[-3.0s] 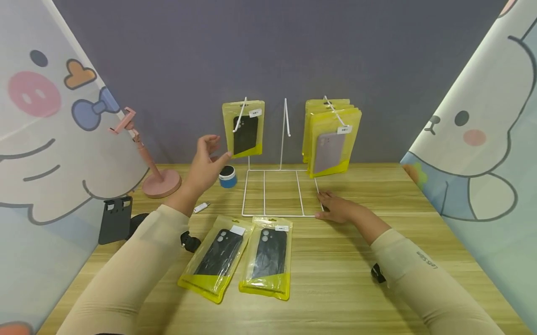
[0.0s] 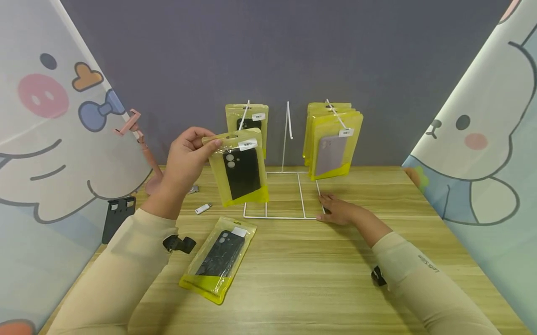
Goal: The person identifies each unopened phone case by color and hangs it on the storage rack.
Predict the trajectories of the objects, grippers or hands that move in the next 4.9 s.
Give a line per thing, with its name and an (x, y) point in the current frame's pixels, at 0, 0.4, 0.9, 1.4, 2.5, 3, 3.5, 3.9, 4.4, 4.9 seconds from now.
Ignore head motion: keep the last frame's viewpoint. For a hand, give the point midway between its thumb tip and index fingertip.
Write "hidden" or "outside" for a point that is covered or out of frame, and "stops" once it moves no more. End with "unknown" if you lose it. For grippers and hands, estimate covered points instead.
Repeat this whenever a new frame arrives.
black phone case in yellow packaging: (241, 168) (241, 163) (241, 165) (246, 151) (246, 141) stops
black phone case in yellow packaging: (219, 259) (219, 259) (219, 259) (219, 259) (219, 259) (219, 259) (219, 259) (220, 262) (229, 248) (240, 195)
left hand: (215, 139) (218, 135) (219, 133) (229, 120) (217, 113) (214, 160) (227, 219) (222, 230) (226, 213) (224, 179)

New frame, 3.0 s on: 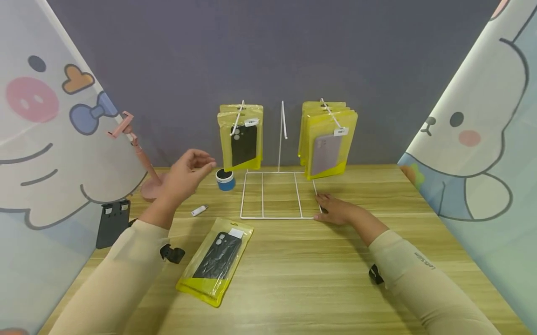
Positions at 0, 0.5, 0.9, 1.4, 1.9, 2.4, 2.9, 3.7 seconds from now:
black phone case in yellow packaging: (216, 261) (216, 261) (216, 264) (224, 251) (234, 196) (238, 174) (237, 163) hidden
left hand: (209, 162) (224, 221) (218, 232) (222, 215) (219, 180) (219, 143) (217, 133) unknown

